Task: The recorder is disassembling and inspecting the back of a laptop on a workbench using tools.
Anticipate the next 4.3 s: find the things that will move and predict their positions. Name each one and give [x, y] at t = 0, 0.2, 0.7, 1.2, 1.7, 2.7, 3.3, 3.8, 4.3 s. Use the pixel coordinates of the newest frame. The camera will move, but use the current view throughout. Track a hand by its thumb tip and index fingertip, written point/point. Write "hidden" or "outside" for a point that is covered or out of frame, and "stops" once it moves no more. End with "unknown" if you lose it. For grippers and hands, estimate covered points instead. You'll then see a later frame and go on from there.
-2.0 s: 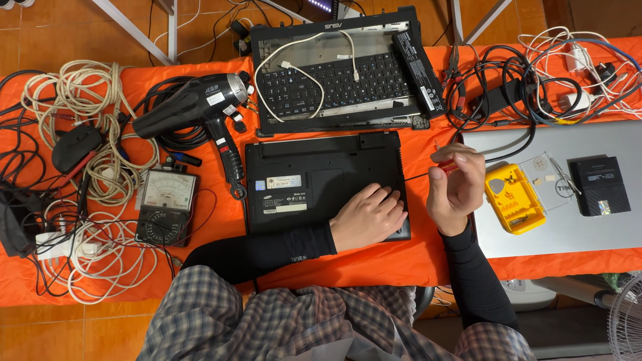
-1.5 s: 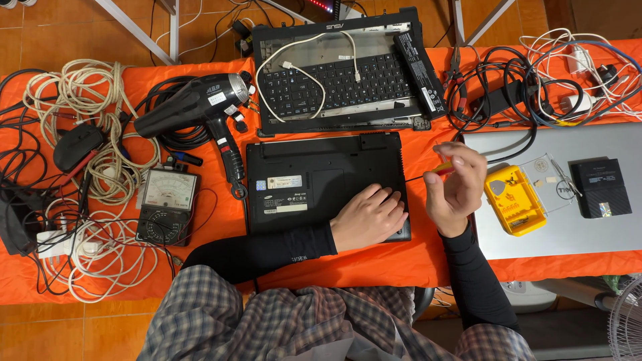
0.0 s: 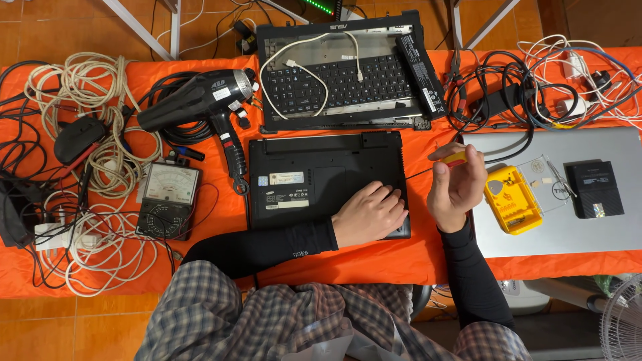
right hand: [435, 162]/[465, 144] [436, 167]/[464, 145] [431, 168]/[458, 152] [431, 169]/[457, 152] [431, 167]/[459, 152] [435, 163]/[464, 144] [441, 159]/[469, 133] [451, 161]/[481, 136] [447, 161]/[472, 139]

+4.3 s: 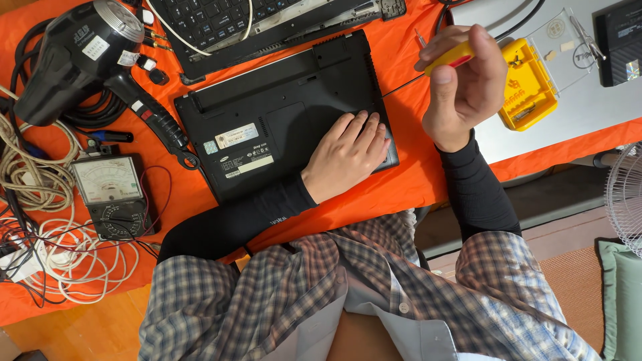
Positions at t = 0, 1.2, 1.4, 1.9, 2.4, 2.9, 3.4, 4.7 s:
yellow and red screwdriver: [427, 72] outside outside outside [548, 31] [406, 62] [393, 63] [363, 115]
left hand: [385, 144]/[376, 126] [389, 148]/[381, 131] [388, 148]/[381, 131] [387, 148]/[378, 132] [373, 157]/[372, 125] [344, 160]/[354, 122] [343, 154]/[352, 120] [361, 176]/[353, 133]
right hand: [440, 69]/[476, 28] outside outside outside [615, 24]/[605, 4] [425, 58]/[463, 21] [412, 66]/[443, 31] [383, 110]/[345, 94]

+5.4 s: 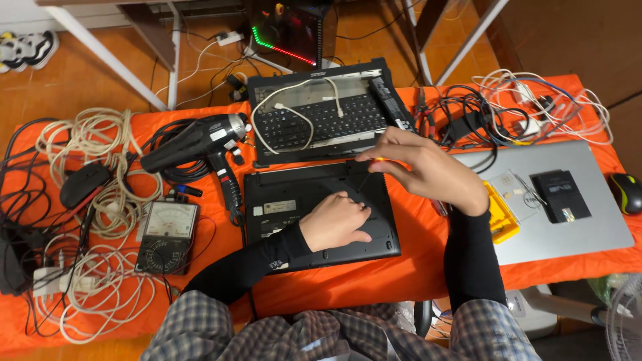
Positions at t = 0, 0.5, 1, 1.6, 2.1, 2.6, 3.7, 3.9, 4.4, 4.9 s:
left hand: [367, 242]/[357, 217] [362, 243]/[357, 207] [359, 247]/[354, 205] stops

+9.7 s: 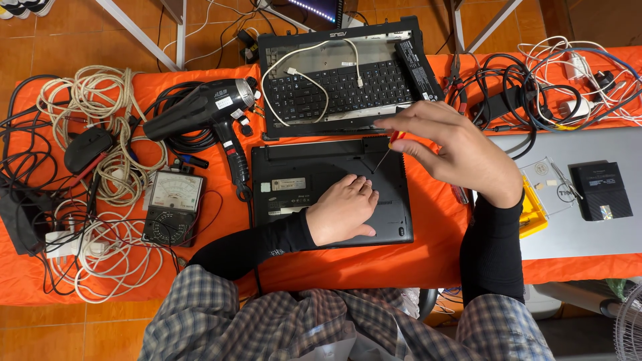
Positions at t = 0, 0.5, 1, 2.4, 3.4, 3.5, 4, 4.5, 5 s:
right hand: [393, 151]/[379, 124] [390, 152]/[378, 125] [392, 150]/[381, 126] [394, 150]/[383, 127] [389, 156]/[378, 135] [388, 158]/[376, 136] stops

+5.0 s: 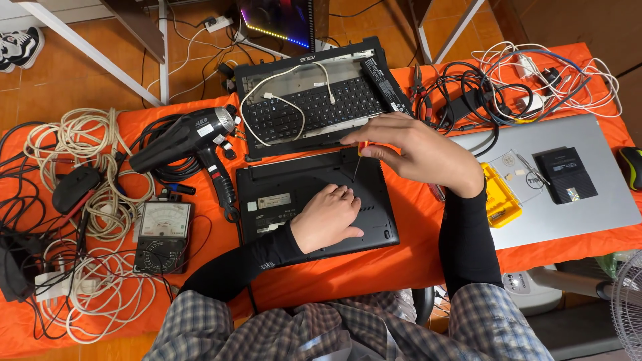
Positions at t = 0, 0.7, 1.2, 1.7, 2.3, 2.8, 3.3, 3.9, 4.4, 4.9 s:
right hand: [360, 159]/[345, 141] [359, 160]/[344, 138] [352, 153]/[340, 139] [367, 141]/[350, 130] [364, 145]/[348, 134] [363, 145]/[348, 135] [369, 146]/[355, 137] [367, 149]/[353, 142] [377, 146]/[365, 137] unknown

